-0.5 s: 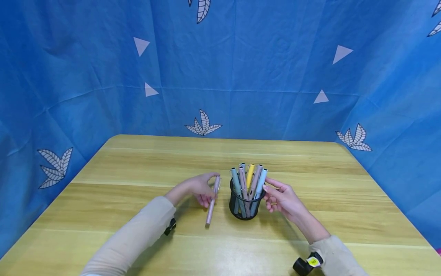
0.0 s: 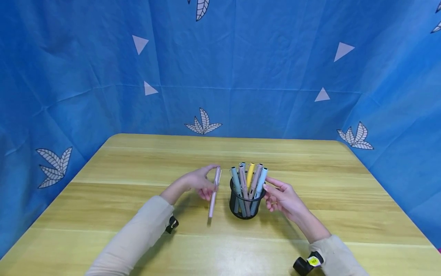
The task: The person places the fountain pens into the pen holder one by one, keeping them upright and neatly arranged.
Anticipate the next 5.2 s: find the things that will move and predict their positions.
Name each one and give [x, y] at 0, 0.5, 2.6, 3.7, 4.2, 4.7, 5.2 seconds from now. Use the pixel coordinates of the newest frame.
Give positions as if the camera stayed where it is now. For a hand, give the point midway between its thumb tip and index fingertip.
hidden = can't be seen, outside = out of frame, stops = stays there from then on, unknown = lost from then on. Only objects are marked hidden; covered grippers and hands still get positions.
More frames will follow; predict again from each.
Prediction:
pale pink fountain pen: [214, 192] [213, 188] [221, 167] [241, 169] [243, 175] [244, 181] hidden
left hand: [220, 177] [219, 172] [221, 148] [242, 150] [246, 155] [248, 161] unknown

